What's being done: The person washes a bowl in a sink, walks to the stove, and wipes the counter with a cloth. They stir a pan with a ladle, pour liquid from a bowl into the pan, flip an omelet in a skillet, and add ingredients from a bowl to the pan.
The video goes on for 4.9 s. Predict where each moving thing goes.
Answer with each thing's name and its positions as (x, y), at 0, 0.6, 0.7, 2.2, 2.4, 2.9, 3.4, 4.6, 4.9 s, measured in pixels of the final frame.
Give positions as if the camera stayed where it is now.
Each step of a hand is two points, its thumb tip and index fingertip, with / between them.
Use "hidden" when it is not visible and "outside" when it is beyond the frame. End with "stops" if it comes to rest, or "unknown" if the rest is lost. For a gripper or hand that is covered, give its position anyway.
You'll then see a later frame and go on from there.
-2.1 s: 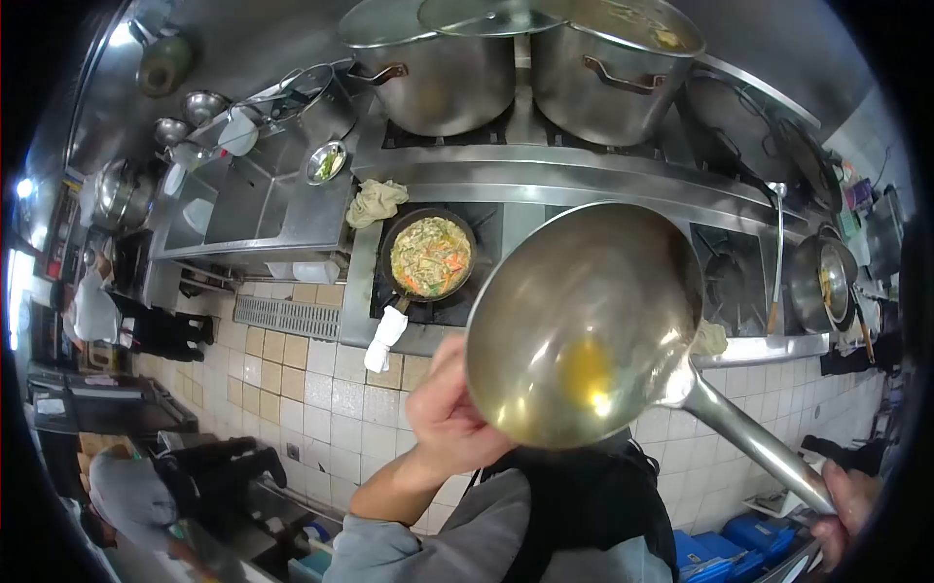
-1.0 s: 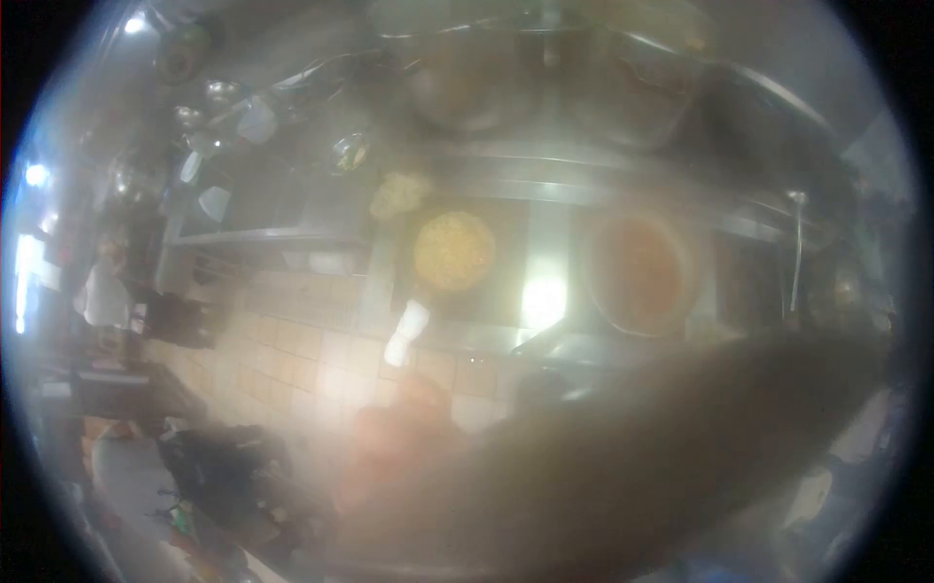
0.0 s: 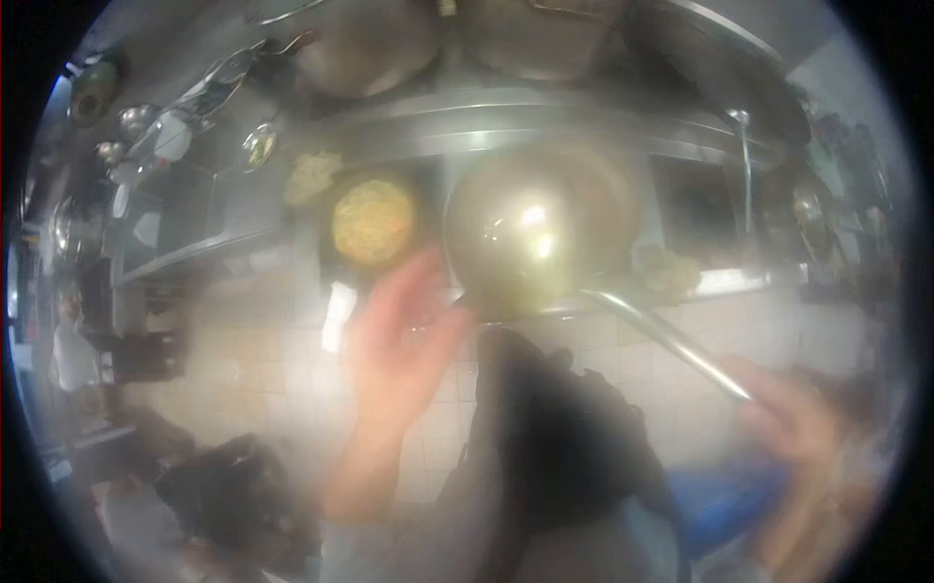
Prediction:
long steel ladle with wooden grip: (584, 289) (620, 258) (663, 260) (689, 497) (694, 528) outside outside outside outside
metal bowl of white slurry: hidden hidden hidden outside outside outside outside outside (655, 555)
left hand: (453, 322)/(424, 268) (546, 377)/(540, 358) (556, 359)/(545, 344) (578, 318)/(560, 325) (585, 338)/(560, 343) (644, 540)/(636, 520) outside outside (634, 559)/(646, 544)
right hand: (738, 421)/(732, 365) (660, 369)/(654, 340) (679, 371)/(687, 342) (627, 540)/(650, 538) (622, 568)/(635, 568) outside outside outside outside

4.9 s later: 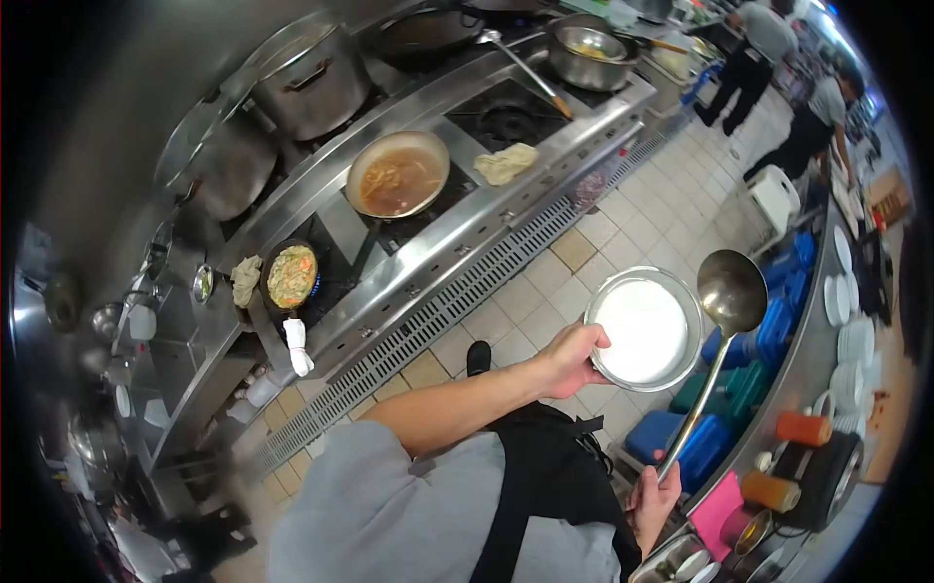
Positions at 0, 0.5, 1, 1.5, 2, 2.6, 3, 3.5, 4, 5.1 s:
long steel ladle with wooden grip: (712, 376) (533, 184) (447, 149) (447, 151) (431, 156) (424, 151) (417, 153) (415, 159) (419, 157) (411, 156)
metal bowl of white slurry: (642, 329) (433, 171) (375, 151) (373, 145) (366, 151) (353, 141) (346, 142) (343, 147) (351, 148) (342, 146)
left hand: (609, 342)/(627, 331) (405, 179)/(421, 182) (352, 166)/(359, 168) (354, 161)/(351, 163) (349, 166)/(347, 170) (337, 157)/(337, 157) (333, 158)/(329, 162) (327, 162)/(321, 167) (336, 165)/(336, 168) (326, 163)/(328, 161)
right hand: (649, 468)/(656, 457) (537, 295)/(545, 282) (493, 206)/(495, 192) (494, 196)/(496, 190) (483, 210)/(483, 200) (475, 214)/(475, 207) (477, 212)/(479, 200) (462, 218)/(465, 210) (475, 225)/(477, 218) (464, 230)/(466, 222)

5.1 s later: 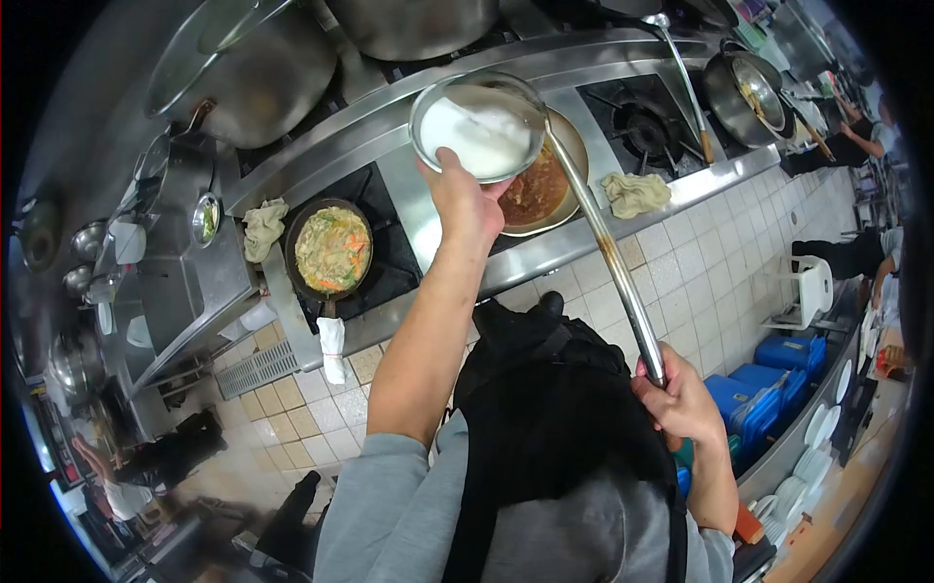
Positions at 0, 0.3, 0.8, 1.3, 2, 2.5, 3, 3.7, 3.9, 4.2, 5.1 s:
long steel ladle with wooden grip: (593, 213) (583, 196) (580, 193) (581, 224) (588, 207) (583, 214) (575, 200) (568, 203) (575, 217) (589, 212) (570, 203)
metal bowl of white slurry: (476, 128) (473, 123) (466, 134) (474, 152) (475, 138) (469, 144) (449, 146) (452, 141) (459, 144) (465, 141) (446, 140)
left hand: (440, 148)/(438, 136) (436, 144)/(429, 133) (437, 156)/(411, 149) (428, 152)/(427, 144) (443, 156)/(428, 152) (431, 163)/(410, 159) (415, 168)/(401, 162) (411, 162)/(398, 153) (420, 164)/(416, 152) (427, 160)/(426, 148) (405, 157)/(409, 146)
right hand: (636, 383)/(644, 376) (629, 353)/(638, 351) (634, 323)/(647, 307) (624, 361)/(630, 358) (650, 358)/(659, 348) (629, 352)/(632, 343) (634, 352)/(638, 337) (624, 352)/(628, 344) (626, 363)/(629, 353) (637, 366)/(641, 356) (619, 364)/(622, 354)

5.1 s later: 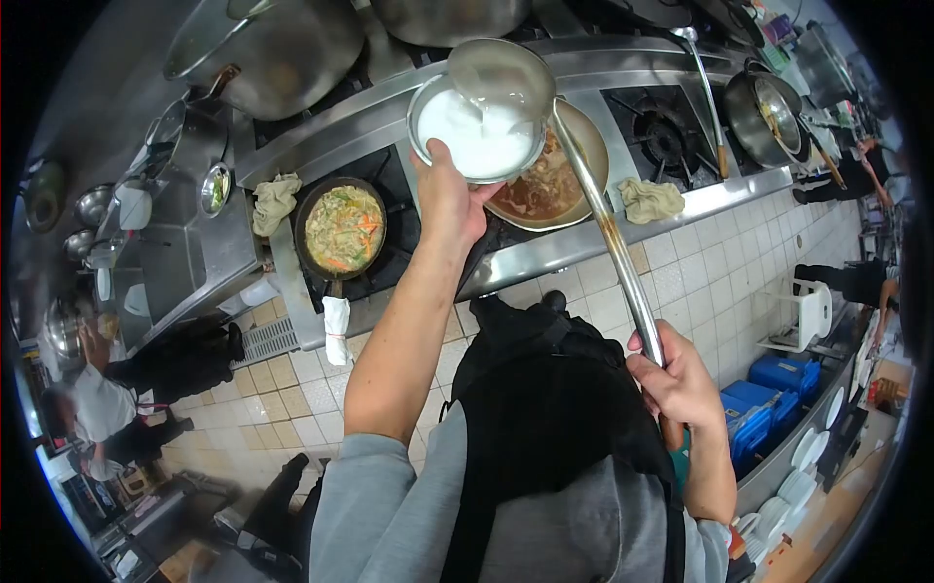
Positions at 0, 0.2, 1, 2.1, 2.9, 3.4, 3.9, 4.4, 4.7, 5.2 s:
long steel ladle with wooden grip: (595, 201) (597, 191) (596, 202) (619, 216) (591, 225) (631, 217) (606, 236) (579, 227) (611, 209) (610, 239)
metal bowl of white slurry: (476, 127) (474, 123) (478, 124) (442, 131) (437, 136) (460, 128) (480, 110) (473, 98) stops
left hand: (435, 139)/(438, 129) (432, 136)/(437, 128) (435, 136)/(432, 127) (396, 145)/(407, 140) (394, 144)/(399, 138) (421, 127)/(417, 120) (439, 108)/(426, 99) (431, 100)/(427, 94) stops
right hand: (630, 363)/(634, 353) (634, 349)/(641, 341) (628, 359)/(631, 351) (629, 303)/(629, 301) (626, 309)/(621, 306) (640, 315)/(640, 309) (625, 322)/(622, 319) (611, 302)/(604, 299) (629, 307)/(623, 300) (630, 324)/(627, 319)

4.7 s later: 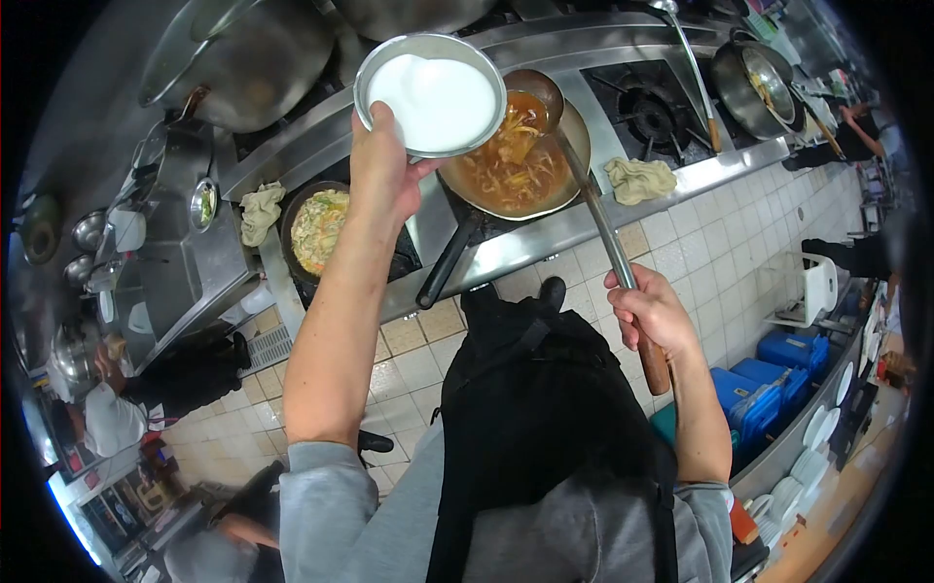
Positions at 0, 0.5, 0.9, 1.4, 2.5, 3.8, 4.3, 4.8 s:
long steel ladle with wooden grip: (588, 192) (592, 225) (552, 220) (612, 191) (599, 186) (588, 198) (599, 207) (554, 210)
metal bowl of white slurry: (429, 96) (429, 96) (430, 97) (461, 88) (438, 75) (432, 81) (455, 67) (430, 72)
left hand: (383, 102)/(383, 94) (383, 102)/(385, 94) (384, 102)/(385, 95) (411, 83)/(406, 74) (387, 81)/(383, 70) (382, 84)/(379, 74) (401, 64)/(388, 55) (379, 76)/(383, 67)
right hand: (613, 296)/(608, 288) (617, 313)/(615, 308) (593, 299)/(586, 295) (628, 297)/(625, 289) (627, 298)/(623, 287) (618, 303)/(612, 295) (619, 300)/(615, 291) (603, 289)/(596, 285)

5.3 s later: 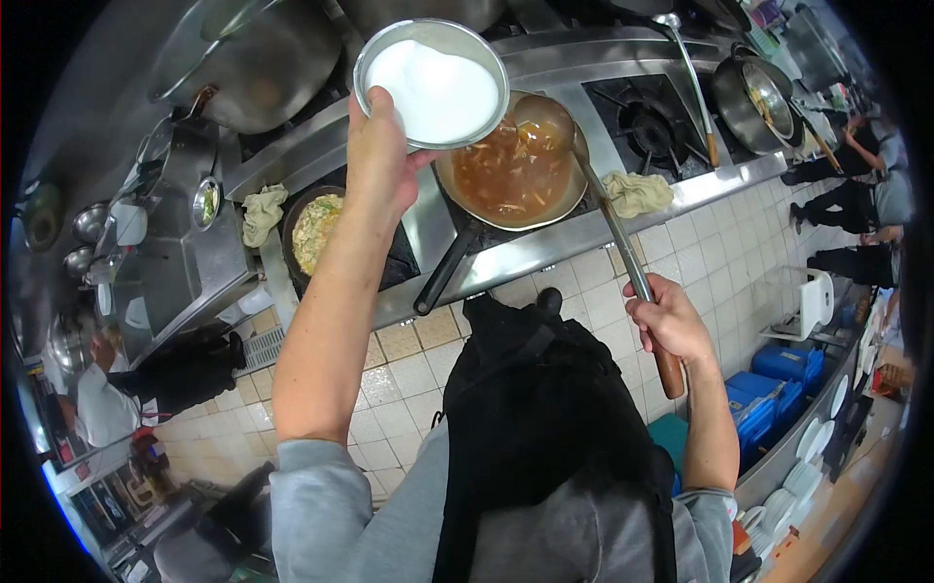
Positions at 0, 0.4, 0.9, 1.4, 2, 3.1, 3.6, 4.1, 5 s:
long steel ladle with wooden grip: (606, 207) (559, 236) (565, 202) (592, 206) (572, 227) (578, 232) (569, 214) (541, 207) (560, 244)
metal bowl of white slurry: (430, 83) (444, 93) (427, 98) (421, 92) (464, 77) (419, 83) (394, 97) (401, 101) (403, 100)
left hand: (384, 86)/(392, 80) (395, 96)/(390, 88) (379, 101)/(384, 97) (374, 91)/(376, 84) (416, 73)/(408, 65) (357, 104)/(376, 93) (326, 118)/(362, 114) (331, 122)/(362, 114) (335, 118)/(365, 111)
right hand: (632, 305)/(627, 299) (610, 325)/(604, 319) (608, 304)/(601, 293) (621, 303)/(619, 296) (604, 317)/(598, 312) (609, 321)/(603, 317) (599, 314)/(594, 305) (599, 306)/(600, 271) (617, 362)/(621, 332)

